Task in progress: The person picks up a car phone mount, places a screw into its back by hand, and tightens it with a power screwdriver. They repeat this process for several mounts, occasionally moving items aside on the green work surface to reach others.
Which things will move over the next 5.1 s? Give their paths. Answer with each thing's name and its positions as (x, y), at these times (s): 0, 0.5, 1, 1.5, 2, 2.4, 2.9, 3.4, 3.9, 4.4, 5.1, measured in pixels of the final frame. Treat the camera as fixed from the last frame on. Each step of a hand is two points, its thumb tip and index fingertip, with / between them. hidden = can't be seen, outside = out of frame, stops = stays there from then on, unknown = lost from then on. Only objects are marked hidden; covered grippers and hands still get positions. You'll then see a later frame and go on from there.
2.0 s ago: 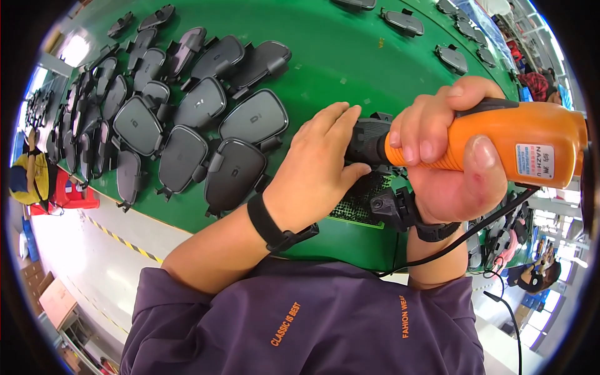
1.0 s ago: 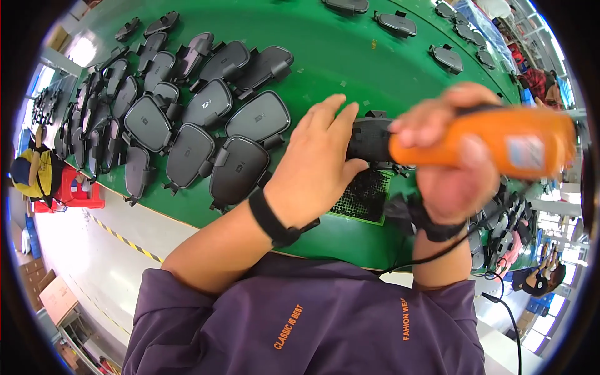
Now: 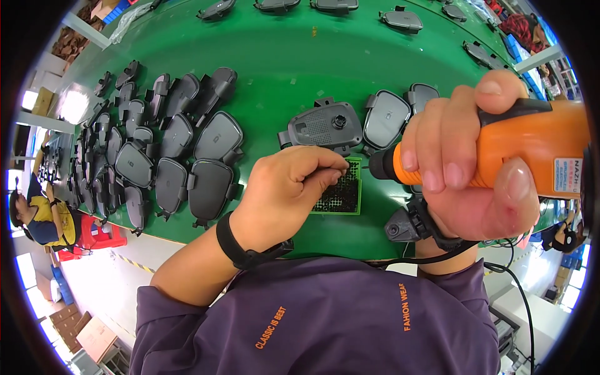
orange power screwdriver: (497, 152) (482, 151) (481, 157) (470, 97) (454, 96) (449, 91) (445, 95) (525, 158) (510, 157) (453, 136) (398, 43)
left hand: (334, 179)/(339, 161) (340, 177)/(357, 135) (342, 179)/(370, 139) (309, 156)/(324, 132) (309, 155)/(322, 134) (310, 153)/(324, 132) (311, 153)/(325, 131) (346, 202)/(347, 190) (340, 191)/(337, 185) (324, 179)/(318, 168) (305, 152)/(288, 124)
right hand: (521, 179)/(460, 56) (511, 203)/(468, 75) (522, 211)/(488, 85) (469, 97)/(427, 50) (422, 90)/(404, 73) (419, 88)/(407, 74) (418, 94)/(400, 79) (525, 167)/(492, 89) (507, 177)/(472, 95) (482, 177)/(406, 64) (361, 28)/(334, 10)

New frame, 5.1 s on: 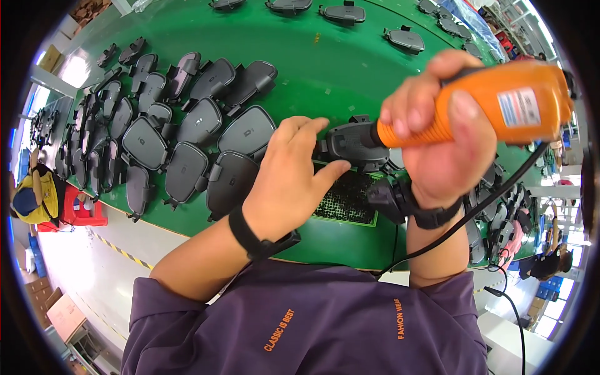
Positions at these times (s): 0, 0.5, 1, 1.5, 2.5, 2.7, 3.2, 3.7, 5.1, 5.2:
orange power screwdriver: (473, 109) (435, 72) (464, 98) (462, 94) (402, 61) (401, 71) (534, 241) (547, 225) (519, 188) (523, 191)
black car phone mount: (356, 143) (355, 147) (360, 145) (360, 145) (347, 141) (344, 142) (369, 149) (205, 15) hidden hidden
black car phone mount: (226, 4) (226, 4) (226, 4) (226, 4) (226, 4) (226, 4) (226, 4) (226, 4) outside outside
left hand: (341, 163)/(329, 134) (348, 154)/(329, 126) (345, 145)/(343, 136) (344, 146)/(341, 132) (346, 155)/(330, 132) (347, 157)/(332, 134) (355, 153)/(345, 127) (190, 12)/(192, 9) (209, 6)/outside outside
right hand: (460, 93)/(429, 60) (420, 59)/(391, 38) (478, 90)/(432, 51) (455, 82)/(413, 49) (355, 66)/(355, 60) (349, 80)/(355, 69) (527, 248)/(525, 189) (545, 240)/(543, 185) (499, 211)/(514, 170) (505, 216)/(519, 172)

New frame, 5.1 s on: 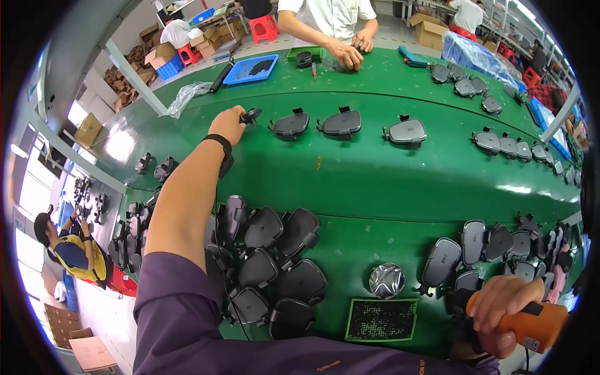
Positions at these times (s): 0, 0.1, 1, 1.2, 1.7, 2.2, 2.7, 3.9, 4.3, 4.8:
orange power screwdriver: (517, 319) (518, 325) (519, 357) (521, 352) (519, 342) (518, 342) (523, 344) (538, 310) (536, 309) (542, 325)
black car phone mount: (247, 116) (246, 113) (172, 98) (97, 145) (152, 221) (162, 216) hidden hidden hidden hidden
black car phone mount: (291, 124) (291, 124) (291, 124) (291, 124) (291, 124) (291, 124) (291, 124) (275, 120) (279, 110) hidden
left hand: (242, 124)/(243, 115) (244, 118)/(243, 109) (142, 105)/(136, 88) (55, 137)/(67, 114) (150, 236)/(143, 222) (167, 228)/(159, 210) unknown
right hand: (494, 343)/(517, 303) (495, 349)/(519, 308) (521, 367)/(538, 327) (522, 363)/(539, 322) (516, 351)/(528, 308) (517, 351)/(529, 310) (529, 353)/(541, 315) (531, 325)/(544, 282) (529, 324)/(542, 281) unknown

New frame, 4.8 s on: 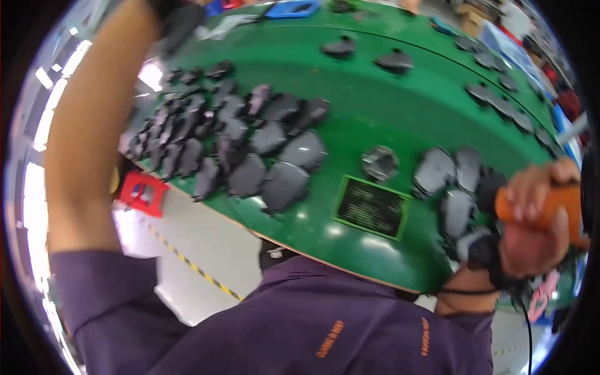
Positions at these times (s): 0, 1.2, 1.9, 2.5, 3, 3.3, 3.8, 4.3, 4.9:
orange power screwdriver: (544, 206) (532, 169) (513, 166) (445, 141) (454, 131) (457, 134) (463, 138) (464, 139) (471, 108)
left hand: outside (376, 215)/(380, 203) (383, 213)/(388, 203) (378, 197)/(397, 163) (381, 186)/(401, 157) (380, 183)/(391, 154) (383, 185)/(392, 149) (385, 193)/(399, 158) (360, 175)/(381, 159)
right hand: (564, 221)/(557, 164) (511, 170)/(504, 134) (503, 179)/(493, 136) (464, 172)/(443, 117) (463, 152)/(447, 108) unknown

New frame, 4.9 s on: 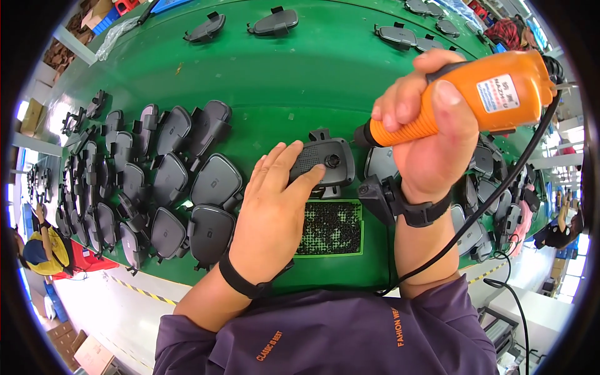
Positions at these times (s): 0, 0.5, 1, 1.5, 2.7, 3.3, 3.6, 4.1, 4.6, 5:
orange power screwdriver: (459, 101) (435, 93) (424, 87) (432, 101) (472, 222) (483, 245) (461, 267) (394, 155) (342, 135) (331, 161)
black car phone mount: (321, 163) (321, 162) (321, 162) (322, 164) (309, 171) (309, 171) (309, 171) (304, 173) (302, 173) (306, 172)
right hand: (443, 84)/(422, 60) (410, 78)/(393, 70) (404, 71)/(384, 68) (408, 93)/(390, 84) (509, 252)/(460, 124) (485, 310)/(457, 193) (433, 308)/(419, 192) (382, 158)/(330, 94) (293, 143)/(283, 110) (277, 182)/(284, 147)

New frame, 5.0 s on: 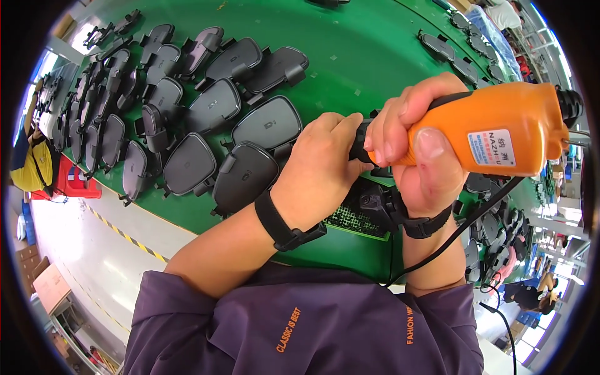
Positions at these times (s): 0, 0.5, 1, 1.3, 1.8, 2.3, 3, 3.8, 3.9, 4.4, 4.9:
orange power screwdriver: (464, 131) (542, 216) (550, 229) (541, 218) (533, 223) (537, 224) (542, 231) (515, 157) (510, 152) (503, 154) (531, 206)
black car phone mount: (376, 143) (390, 141) (390, 141) (390, 141) (390, 141) (390, 141) (390, 141) (382, 141) stops
right hand: (423, 129)/(410, 107) (549, 227)/(545, 164) (547, 236)/(544, 170) (542, 231)/(534, 158) (541, 264)/(543, 183) (546, 269)/(551, 199) (548, 273)/(556, 208) (509, 150)/(489, 113) (502, 143)/(483, 111) (478, 139)/(474, 131) (551, 214)/(542, 157)

